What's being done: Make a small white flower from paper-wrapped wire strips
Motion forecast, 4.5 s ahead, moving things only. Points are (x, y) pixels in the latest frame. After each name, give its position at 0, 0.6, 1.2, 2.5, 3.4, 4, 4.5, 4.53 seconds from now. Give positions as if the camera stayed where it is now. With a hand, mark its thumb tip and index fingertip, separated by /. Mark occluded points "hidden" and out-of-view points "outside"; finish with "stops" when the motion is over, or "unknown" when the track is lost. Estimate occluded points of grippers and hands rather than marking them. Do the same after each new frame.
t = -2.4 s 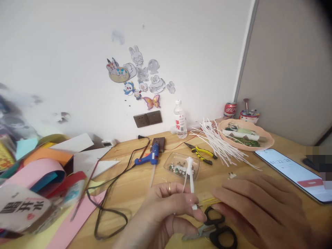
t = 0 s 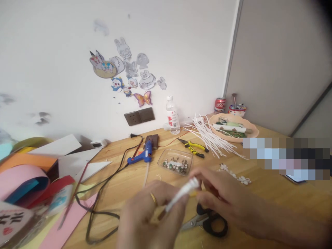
white looped wire-strip flower: (186, 190) (168, 177) (180, 190) (179, 195) (184, 201) (184, 197) (175, 189) (175, 189)
yellow tweezers: (194, 193) (192, 185) (200, 204) (201, 210) (204, 209) (201, 207) (200, 191) (205, 190)
left hand: (188, 194)/(190, 202) (182, 177)/(180, 185) (196, 199)/(191, 198) (191, 195)/(189, 192) (202, 204)/(197, 201) (199, 200)/(196, 200) (195, 199)/(190, 198) (196, 199)/(191, 197)
right hand: (195, 193)/(194, 188) (215, 190)/(200, 183) (217, 205)/(206, 199) (210, 210)/(202, 201) (207, 204)/(205, 210) (203, 197)/(213, 219) (206, 193)/(197, 189) (206, 195)/(198, 188)

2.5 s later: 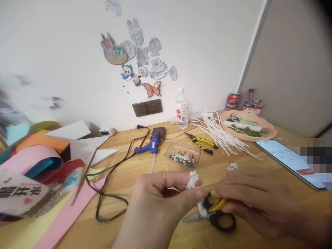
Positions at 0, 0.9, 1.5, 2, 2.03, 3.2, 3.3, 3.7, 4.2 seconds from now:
white looped wire-strip flower: (195, 187) (201, 193) (200, 190) (191, 181) (191, 181) (197, 184) (198, 185) (202, 190) (204, 190)
yellow tweezers: (218, 205) (219, 205) (215, 202) (215, 186) (221, 185) (224, 194) (224, 195) (221, 202) (219, 204)
left hand: (209, 189)/(208, 185) (221, 200)/(217, 195) (217, 195)/(213, 194) (214, 193)/(208, 191) (214, 193)/(209, 191) (210, 186)/(203, 186) (209, 187)/(203, 186) (215, 194)/(212, 192) (222, 195)/(213, 192)
right hand: (229, 206)/(217, 196) (224, 200)/(219, 206) (220, 192)/(227, 215) (223, 188)/(211, 183) (224, 190)/(212, 182) (221, 200)/(221, 193) (221, 199)/(221, 194) (227, 205)/(221, 201) (223, 204)/(224, 203)

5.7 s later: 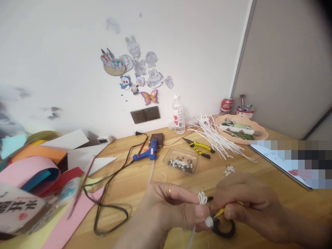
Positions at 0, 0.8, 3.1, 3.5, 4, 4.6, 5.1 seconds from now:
white looped wire-strip flower: (204, 203) (214, 215) hidden (209, 207) (193, 183) (203, 191) (203, 193)
yellow tweezers: (220, 212) (223, 219) hidden (215, 194) (236, 171) (235, 196) (235, 200)
left hand: (215, 204)/(210, 206) (225, 220)/(222, 220) unknown
right hand: (226, 215)/(215, 214) (219, 205)/outside (231, 227)/(231, 244) (210, 204)/(214, 197) (212, 172)/(212, 171) (214, 197)/(206, 194) (212, 203)/(205, 194)

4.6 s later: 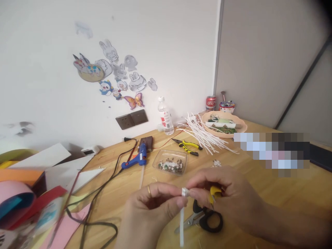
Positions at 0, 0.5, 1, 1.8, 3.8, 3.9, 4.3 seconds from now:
white looped wire-strip flower: (185, 193) (185, 194) (187, 198) (186, 195) (184, 199) (173, 187) (173, 180)
yellow tweezers: (214, 192) (215, 197) (215, 201) (218, 186) (210, 180) (209, 175) (205, 177)
right hand: (197, 196)/(187, 196) (196, 202)/(187, 196) (196, 203)/(194, 206) (190, 201)/(191, 201) (189, 207)/(194, 209) (187, 191)/(188, 194) (189, 193)/(196, 201)

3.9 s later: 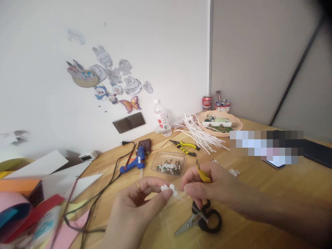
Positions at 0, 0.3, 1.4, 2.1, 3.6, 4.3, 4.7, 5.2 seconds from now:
white looped wire-strip flower: (169, 190) (168, 183) (170, 226) (162, 199) (172, 189) (175, 222) (170, 218) (169, 221)
yellow tweezers: (203, 176) (200, 178) (203, 187) (190, 177) (185, 185) (183, 185) (186, 188) (185, 185)
left hand: (174, 187)/(171, 189) (164, 179)/(164, 176) (188, 206)/(183, 207) (172, 185)/(169, 189) (177, 191)/(176, 186) (184, 199)/(177, 197) (179, 199)/(176, 197) (178, 198)/(176, 195)
right hand: (182, 194)/(184, 197) (185, 195)/(193, 202) (185, 196)/(186, 203) (189, 178)/(178, 178) (192, 184)/(188, 193) (200, 190)/(187, 177) (196, 188)/(180, 181) (200, 183)/(186, 184)

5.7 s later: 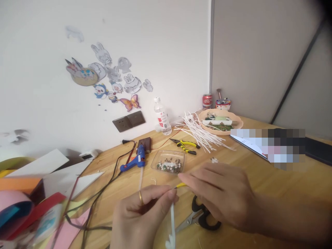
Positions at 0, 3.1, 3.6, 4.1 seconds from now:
white looped wire-strip flower: (172, 225) hidden hidden (177, 205)
yellow tweezers: (182, 185) (187, 192) (194, 193) (191, 199)
right hand: (196, 187)/(181, 177) (187, 197)/(190, 203) (186, 200)/(195, 198) (190, 198)/(196, 211)

